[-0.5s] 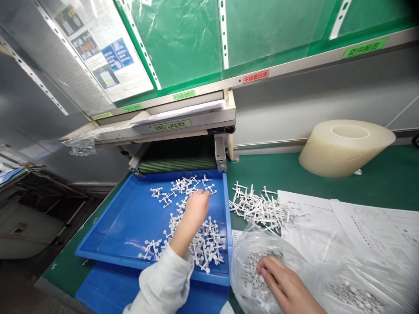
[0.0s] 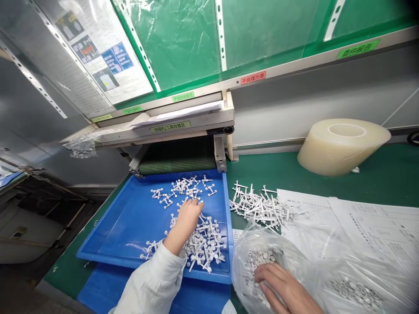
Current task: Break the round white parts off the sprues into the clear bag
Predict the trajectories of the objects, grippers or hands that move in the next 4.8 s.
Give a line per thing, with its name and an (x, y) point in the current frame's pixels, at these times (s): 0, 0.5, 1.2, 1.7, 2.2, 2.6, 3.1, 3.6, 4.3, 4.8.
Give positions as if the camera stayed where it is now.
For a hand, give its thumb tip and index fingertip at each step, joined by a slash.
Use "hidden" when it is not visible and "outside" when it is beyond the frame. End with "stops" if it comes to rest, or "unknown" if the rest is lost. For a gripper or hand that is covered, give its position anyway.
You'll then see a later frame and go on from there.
white plastic sprue: (194, 201) (194, 221) (256, 276) (261, 305) (260, 308) (259, 302) (260, 302) (257, 291) (253, 282) (264, 300)
left hand: (203, 211)/(202, 210) (195, 224)/(201, 224) (259, 282)/(257, 273) outside/(273, 308) (264, 313)/outside (263, 310)/outside (264, 312)/outside (259, 299)/(265, 308) (256, 282)/(264, 292) (259, 292)/(267, 285)

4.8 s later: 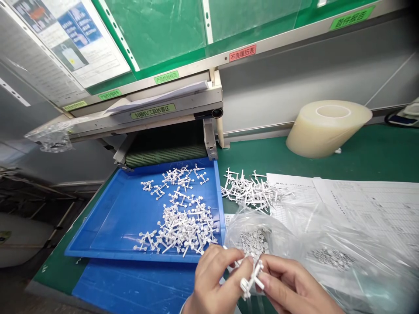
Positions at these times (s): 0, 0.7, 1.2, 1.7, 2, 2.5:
white plastic sprue: (252, 277) (235, 260) (254, 275) (260, 287) (255, 275) (245, 263)
small round white part: hidden (247, 247) (264, 261) (269, 274) (266, 262) (270, 265)
left hand: (247, 269)/(254, 263) (237, 257)/(239, 261) (256, 274)/(259, 281) (256, 280)/(265, 293) (261, 282)/(256, 286) (248, 266)/(248, 275)
right hand: (251, 273)/(263, 295) (285, 263)/(294, 287) (288, 268)/(281, 269) (263, 264)/(274, 280) (268, 268)/(267, 277) (264, 251)/(267, 269)

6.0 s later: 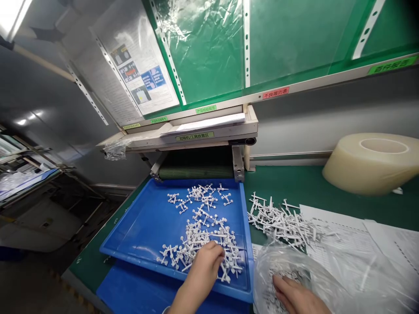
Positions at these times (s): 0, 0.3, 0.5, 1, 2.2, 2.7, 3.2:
white plastic sprue: hidden (222, 254) (217, 250) (243, 274) outside outside outside
left hand: (217, 255)/(226, 260) (216, 264)/(227, 263) (213, 252)/(220, 256) (239, 259)/(230, 256) outside outside outside

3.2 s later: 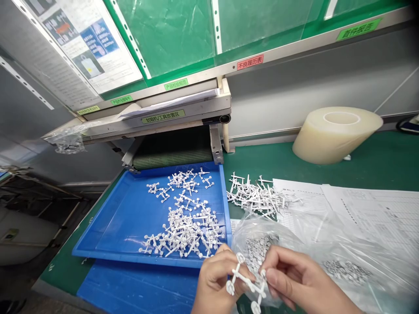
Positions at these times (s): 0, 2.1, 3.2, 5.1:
white plastic sprue: (249, 283) (232, 261) (244, 270) hidden
left hand: (252, 283)/(261, 285) (231, 256)/(233, 258) (242, 269)/(245, 272) (209, 198)/(207, 195)
right hand: (259, 273)/(268, 289) (268, 268)/(283, 294) (253, 266)/(254, 272) unknown

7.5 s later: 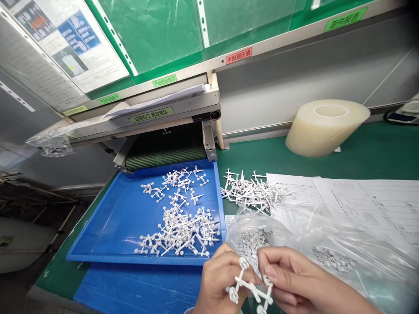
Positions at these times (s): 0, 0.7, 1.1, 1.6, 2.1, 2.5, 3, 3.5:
white plastic sprue: (252, 288) (241, 254) (244, 268) (232, 247) (242, 264) (237, 255) (238, 257) (238, 193)
small round white part: hidden hidden hidden (240, 264) (244, 276) (249, 270) (248, 270) (272, 266)
left hand: (259, 289)/(269, 292) (244, 257)/(247, 261) (238, 260)/(249, 255) (228, 250)/(233, 250) (234, 259)/(245, 263) (234, 259)/(239, 262) (234, 258)/(240, 261) (233, 198)/(243, 199)
right hand: (261, 265)/(277, 284) (250, 267)/(257, 285) (253, 263)/(257, 281) (245, 245)/(246, 255) (246, 248)/(254, 264) (258, 249)/(252, 257) (246, 260)/(252, 278) (280, 269)/(265, 257)

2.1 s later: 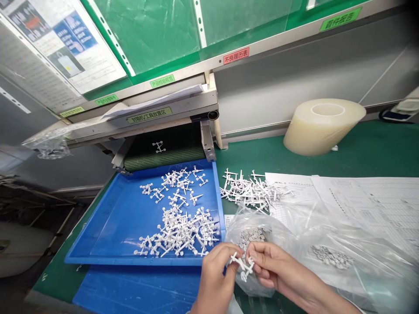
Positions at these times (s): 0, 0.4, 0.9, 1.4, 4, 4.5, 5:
white plastic sprue: (242, 263) (237, 255) (238, 257) (237, 192) hidden hidden hidden
white plastic sprue: hidden hidden hidden hidden (190, 213) (190, 219) (253, 273)
small round white part: (244, 276) (249, 270) (248, 269) (272, 265) hidden hidden hidden
left hand: (233, 259)/(244, 262) (234, 259)/(239, 262) (234, 258)/(240, 260) (232, 197)/(242, 199) (199, 220)/(197, 224) (185, 225)/(193, 224) (256, 275)/(261, 274)
right hand: (246, 248)/(253, 263) (257, 248)/(252, 257) (245, 260)/(252, 278) (279, 268)/(264, 256) unknown

